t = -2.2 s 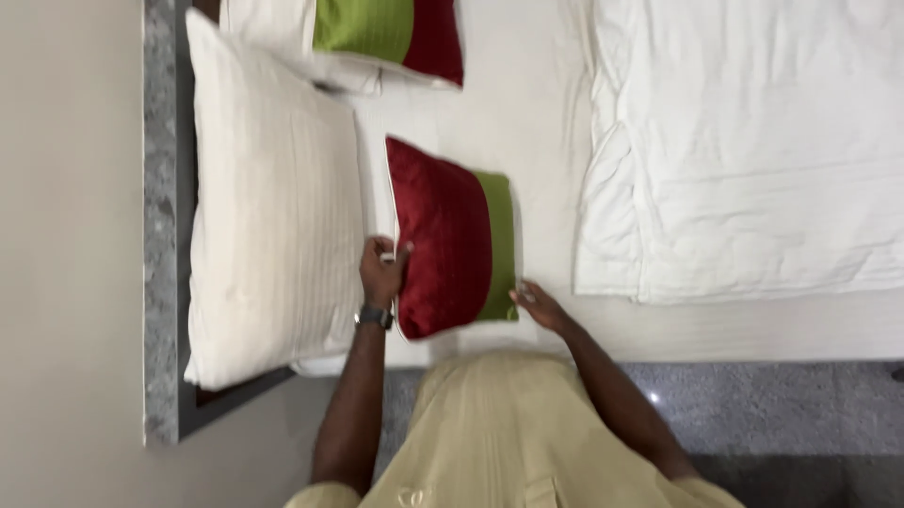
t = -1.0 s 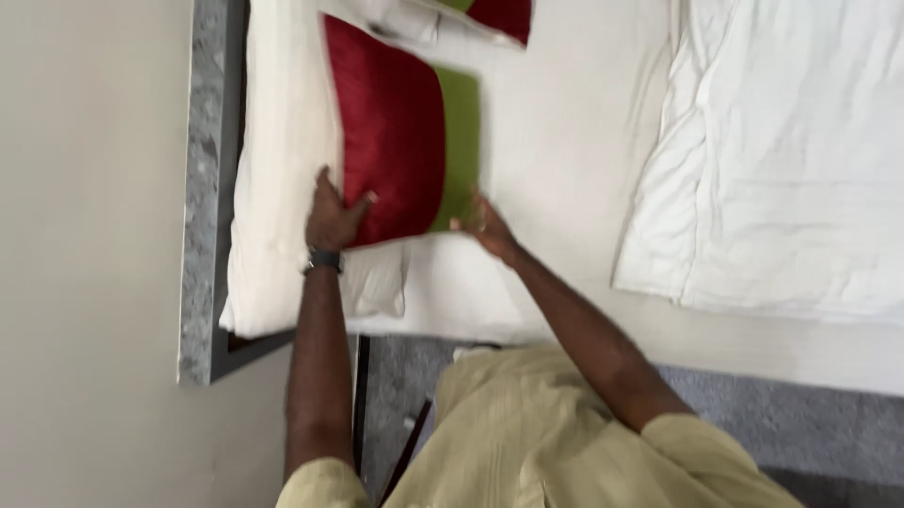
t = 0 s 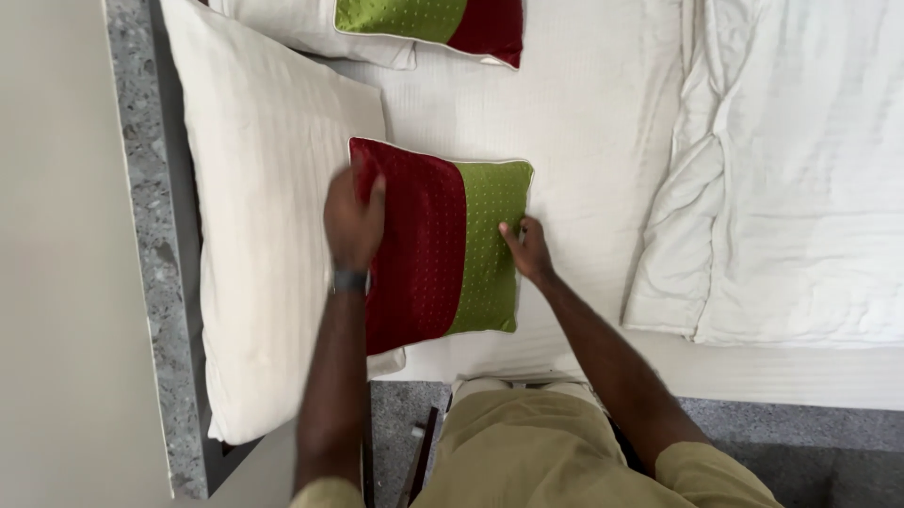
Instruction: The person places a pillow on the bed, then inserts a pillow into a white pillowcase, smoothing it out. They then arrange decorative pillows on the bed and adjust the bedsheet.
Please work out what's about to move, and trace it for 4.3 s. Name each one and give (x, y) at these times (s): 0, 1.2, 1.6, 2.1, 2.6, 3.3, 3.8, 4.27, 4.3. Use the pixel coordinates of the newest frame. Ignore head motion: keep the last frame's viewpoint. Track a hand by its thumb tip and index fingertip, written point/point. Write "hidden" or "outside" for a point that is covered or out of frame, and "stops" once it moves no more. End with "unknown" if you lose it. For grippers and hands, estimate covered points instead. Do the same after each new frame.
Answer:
red cushion with green band: (435, 246) (479, 246) stops
green cushion with red band: (431, 21) (496, 106) (404, 14) outside (425, 10) hidden hidden hidden hidden
left hand: (381, 181)/(364, 163) (431, 173)/(408, 116) (349, 19)/(359, 22) (459, 12)/outside outside (574, 343)/(565, 315) (593, 390)/(549, 345) (603, 412)/(593, 380) (596, 409)/(592, 381)
right hand: (501, 227)/(519, 220) (599, 149)/(613, 128) (560, 134)/(587, 106) (565, 316)/(605, 284) (561, 320)/(611, 274) (562, 370)/(562, 334) (755, 375)/(806, 352) (657, 401)/(654, 384) (657, 390)/(655, 381)

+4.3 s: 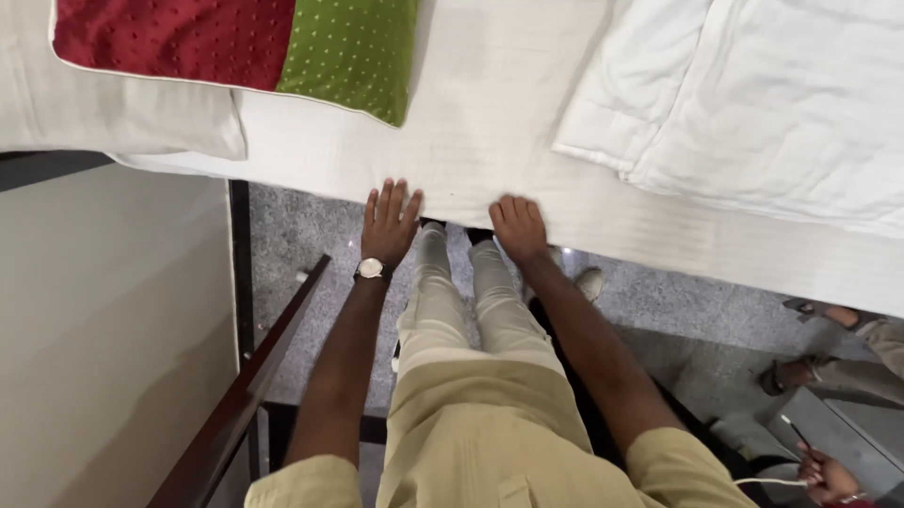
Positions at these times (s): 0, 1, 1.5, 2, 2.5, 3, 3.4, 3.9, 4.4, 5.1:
white bedsheet: (487, 99) (502, 45) outside outside stops
left hand: (425, 225)/(422, 187) (112, 115)/(131, 136) (207, 106)/(186, 127) (498, 45)/outside (511, 23)/outside (504, 24)/outside (507, 28)/outside (509, 27)/outside (518, 19)/outside (466, 179)/(471, 118)
right hand: (499, 219)/(499, 208) (428, 169)/(433, 170) (412, 53)/(416, 26) (570, 127)/(596, 106) outside outside outside outside (507, 54)/(544, 8) (601, 222)/(635, 172)

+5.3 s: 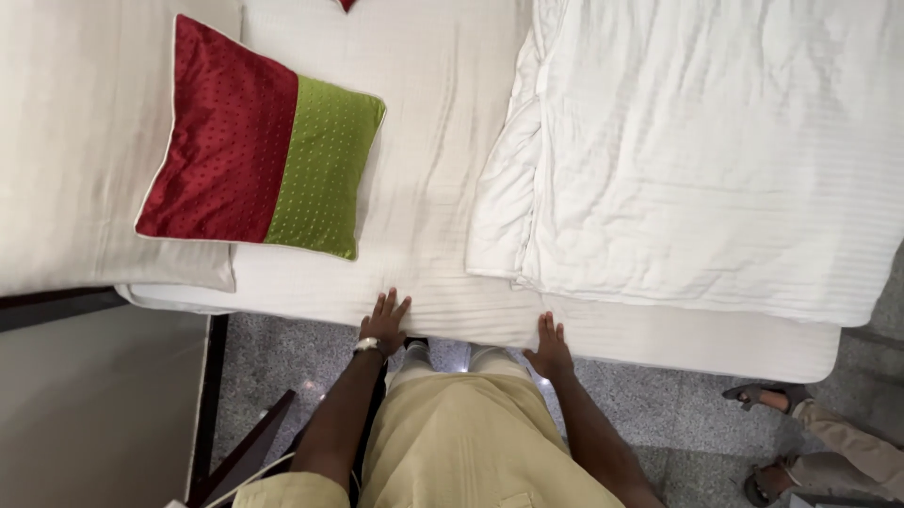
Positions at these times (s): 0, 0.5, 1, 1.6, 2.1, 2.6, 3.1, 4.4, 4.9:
white bedsheet: (431, 148) (431, 148) (404, 222) (413, 242) (423, 255) (423, 240) (442, 235) (374, 118) (374, 118)
left hand: (406, 334)/(410, 295) (419, 353)/(416, 318) (448, 368)/(444, 343) (454, 369)/(447, 346) (315, 376)/(310, 373) (147, 353)/(140, 350) (138, 316)/(134, 326) (351, 388)/(345, 367) (538, 317)/(532, 303)
right hand: (521, 353)/(543, 314) (503, 362)/(503, 344) (582, 354)/(582, 354) (594, 372)/(606, 363) (522, 383)/(529, 380) (319, 366)/(331, 369) (310, 340)/(318, 354) (553, 472)/(556, 472) outside

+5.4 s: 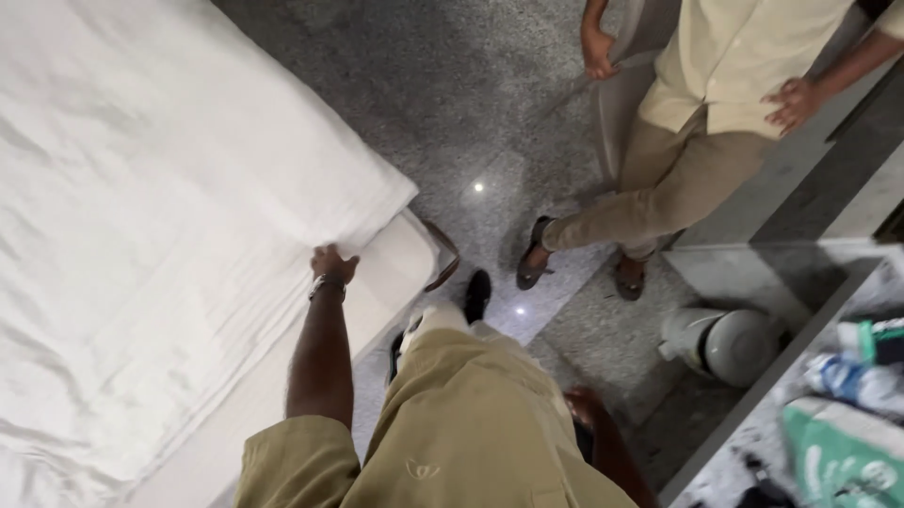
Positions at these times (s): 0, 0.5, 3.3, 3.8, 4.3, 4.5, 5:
left hand: (363, 257)/(340, 241) (396, 261)/(363, 267) unknown
right hand: (562, 391)/(561, 392) (574, 192)/(571, 194) unknown

